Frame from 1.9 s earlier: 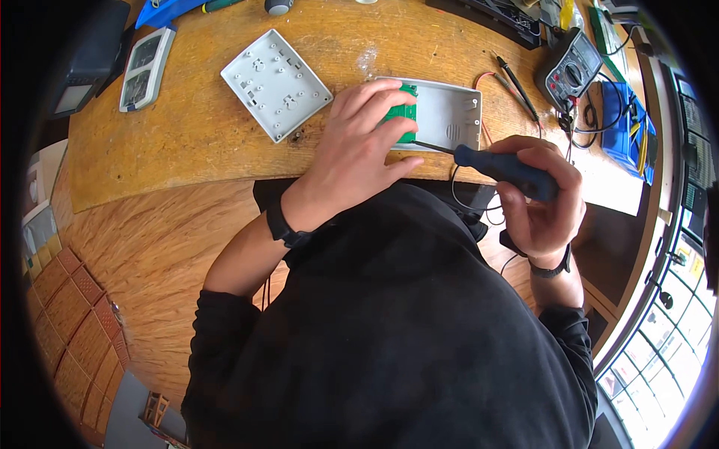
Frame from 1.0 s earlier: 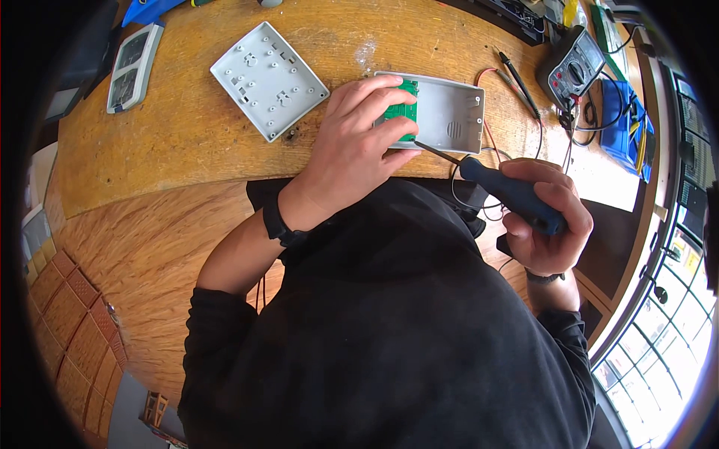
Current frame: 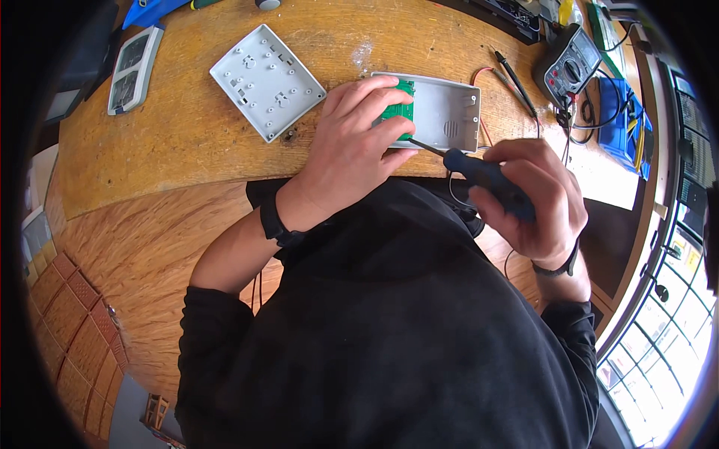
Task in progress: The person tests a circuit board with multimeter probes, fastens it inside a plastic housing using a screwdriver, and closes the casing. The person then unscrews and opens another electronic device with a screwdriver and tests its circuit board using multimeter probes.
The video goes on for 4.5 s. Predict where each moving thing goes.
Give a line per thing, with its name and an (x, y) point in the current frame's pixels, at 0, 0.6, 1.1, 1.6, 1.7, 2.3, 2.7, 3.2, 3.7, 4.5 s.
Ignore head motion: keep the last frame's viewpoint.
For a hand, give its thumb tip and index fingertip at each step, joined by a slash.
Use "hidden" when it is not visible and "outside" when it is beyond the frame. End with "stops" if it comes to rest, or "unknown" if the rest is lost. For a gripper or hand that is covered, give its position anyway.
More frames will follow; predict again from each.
blue-handled screwdriver: (476, 172) (455, 151) (463, 148) (459, 142) (458, 142) (458, 133) (459, 139) (466, 132) (456, 139) (444, 161)
left hand: (406, 152)/(405, 134) (391, 144)/(409, 99) (388, 143)/(406, 102) (390, 141)/(404, 103) stops
right hand: (459, 195)/(504, 162) (453, 161)/(474, 145) (469, 149)/(484, 135) (474, 152)/(476, 124) (473, 154)/(468, 121) (483, 145)/(469, 108) (477, 169)/(472, 114) (474, 150)/(469, 101) (460, 159)/(448, 91) (462, 193)/(451, 139)

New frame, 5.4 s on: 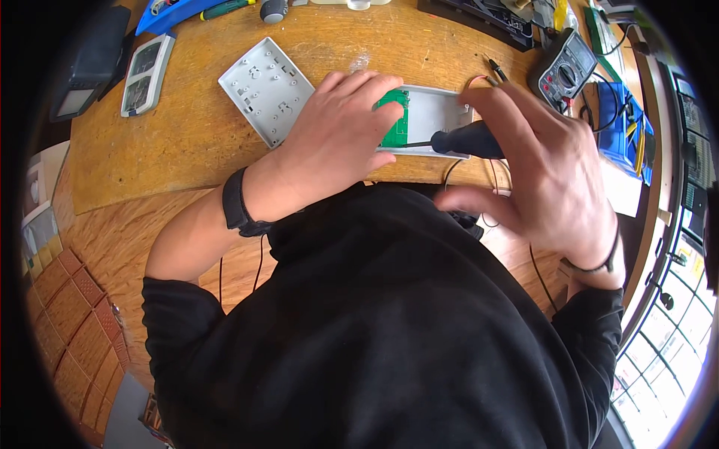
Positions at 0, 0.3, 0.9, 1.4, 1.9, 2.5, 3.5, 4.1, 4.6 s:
blue-handled screwdriver: (460, 140) (452, 141) (449, 157) (463, 145) (449, 150) (445, 151) (424, 62) (431, 57) (431, 57)
light gray plastic back cover: (268, 91) (268, 91) (268, 91) (268, 91) (268, 91) (268, 91) (268, 91) (272, 87) (433, 97)
left hand: (384, 152)/(392, 115) (384, 152)/(395, 114) (383, 152)/(394, 116) (383, 153)/(393, 119) (383, 153)/(395, 119) (382, 153)/(394, 118) (377, 172)/(391, 119) (266, 147)/(265, 135) (353, 123)/(370, 94)
right hand: (457, 182)/(464, 115) (465, 177)/(462, 125) (459, 172)/(465, 126) (468, 173)/(465, 121) (473, 186)/(460, 135) (461, 165)/(452, 110) (460, 79)/(460, 56) (458, 161)/(471, 122) (519, 118)/(482, 119)

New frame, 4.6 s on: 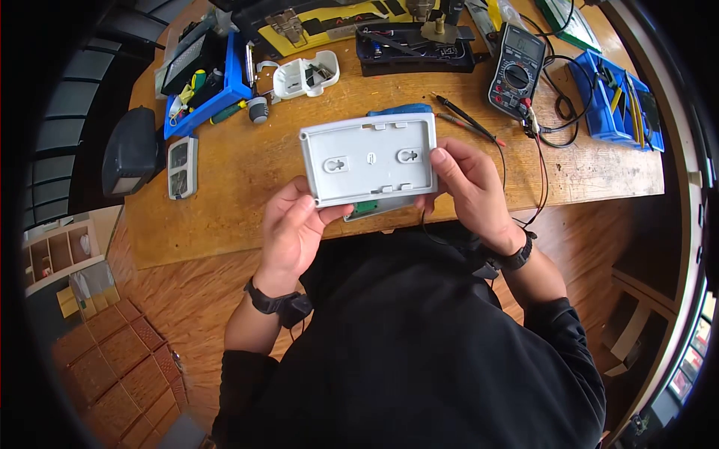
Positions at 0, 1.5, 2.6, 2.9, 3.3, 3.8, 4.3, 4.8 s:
light gray plastic back cover: (370, 159) (387, 180) (368, 181) stops
left hand: (303, 202)/(317, 175) (373, 218)/(357, 155) (373, 243)/(377, 157) (366, 231)/(367, 151) (278, 83)/(278, 82) stops
right hand: (432, 152)/(411, 163) (430, 172)/(436, 165) (406, 197)/(409, 173) (402, 198)/(401, 173) (411, 195)/(410, 171) (417, 190)/(421, 171) (425, 199)/(426, 180) (423, 203)/(424, 185)

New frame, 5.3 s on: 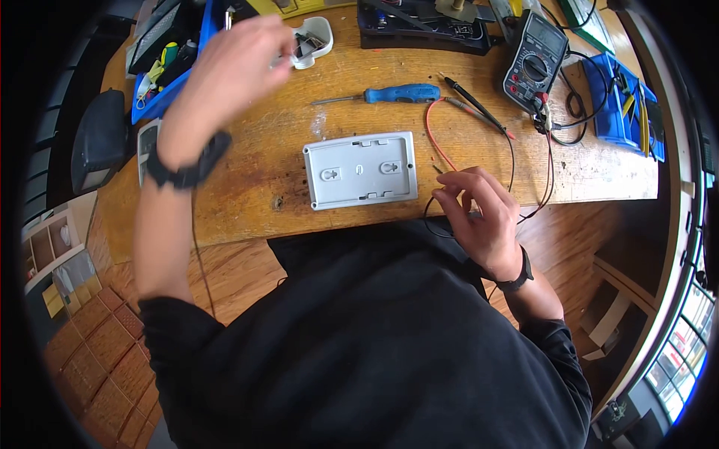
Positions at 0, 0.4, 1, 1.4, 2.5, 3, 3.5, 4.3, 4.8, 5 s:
blue-handled screwdriver: (380, 95) (380, 95) (380, 95) (380, 95) (380, 95) (397, 97) (521, 181) (476, 175) (420, 155) (423, 153)
small dark screw: hidden (399, 175) (424, 163) (411, 166) (411, 165) (411, 165) (411, 165) (411, 165) (410, 167) hidden
left hand: (285, 62)/(282, 56) (382, 180)/(381, 173) (373, 190)/(382, 140) (370, 202)/(383, 140) (371, 201)/(381, 140) (370, 198)/(384, 134) (380, 202)/(386, 130) stops
right hand: (435, 193)/(441, 180) (407, 190)/(411, 179) (429, 169)/(434, 161) (416, 174)/(420, 166) (433, 135)/(422, 107) (432, 102)/(420, 81) (526, 194)/(546, 159) (478, 198)/(489, 162) (422, 156)/(420, 133) (432, 153)/(422, 126)

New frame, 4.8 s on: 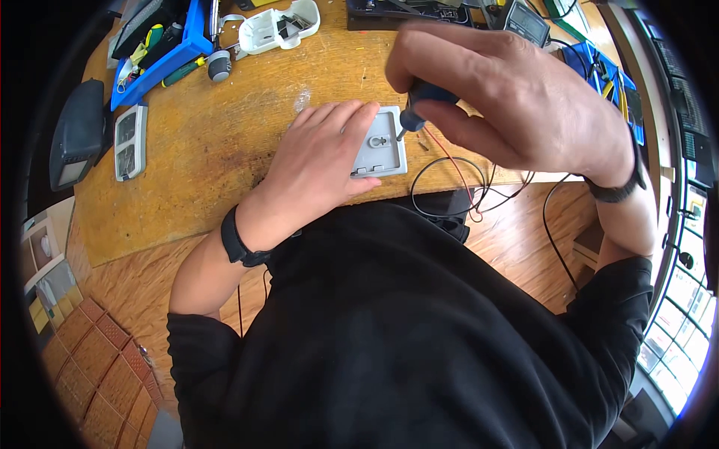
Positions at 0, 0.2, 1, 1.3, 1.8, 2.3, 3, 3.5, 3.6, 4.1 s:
blue-handled screwdriver: (418, 113) (418, 113) (404, 145) (408, 142) (415, 136) (422, 130) (533, 118) (494, 117) (471, 114) (439, 73)
light gray plastic back cover: (366, 145) (366, 145) (366, 145) (366, 145) (366, 145) (366, 145) (360, 140) (321, 115) (304, 109) (334, 108)
left hand: (368, 175)/(372, 105) (370, 176)/(374, 107) (371, 177)/(374, 108) (369, 176)/(373, 109) (371, 178)/(375, 108) (370, 175)/(374, 107) (364, 172)/(372, 97) (327, 141)/(336, 71) (284, 105)/(332, 74) (319, 79)/(367, 80)
right hand: (422, 112)/(423, 86) (430, 112)/(422, 82) (422, 185)/(388, 124) (412, 162)/(404, 121) (437, 178)/(425, 153) (423, 161)/(415, 101) (519, 92)/(529, 82) (460, 114)/(468, 98) (439, 109)/(446, 92) (401, 67)/(406, 27)

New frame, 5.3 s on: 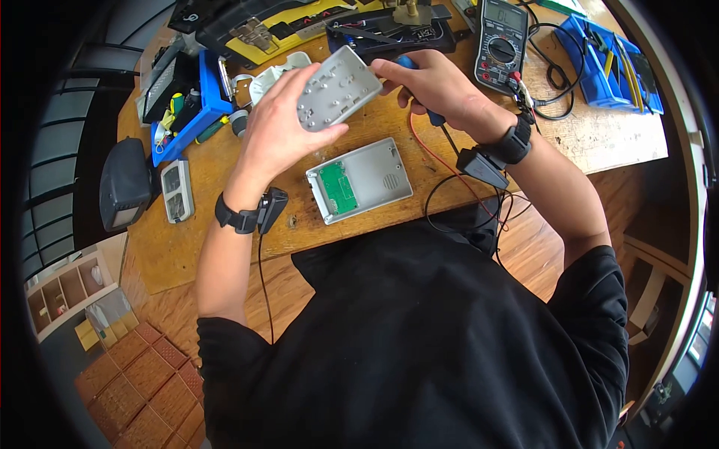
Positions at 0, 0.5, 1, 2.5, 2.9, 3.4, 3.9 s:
blue-handled screwdriver: (433, 111) (385, 82) (317, 78) (445, 177) (444, 176) (451, 168) (427, 153)
light gray plastic back cover: (336, 91) (246, 126) (276, 239) (342, 182) (360, 179) stops
small dark screw: hidden hidden hidden hidden hidden (420, 161) (398, 168)
left hand: (339, 126)/(317, 67) (235, 148)/(260, 98) (263, 279)/(282, 213) (337, 215)/(332, 150) (355, 211)/(353, 148) stops
right hand: (368, 66)/(381, 82) (370, 95)/(386, 81) (309, 89)/(321, 80) (439, 176)/(443, 169) (440, 176)/(445, 166) (427, 170)/(431, 160) (399, 169)/(405, 161)

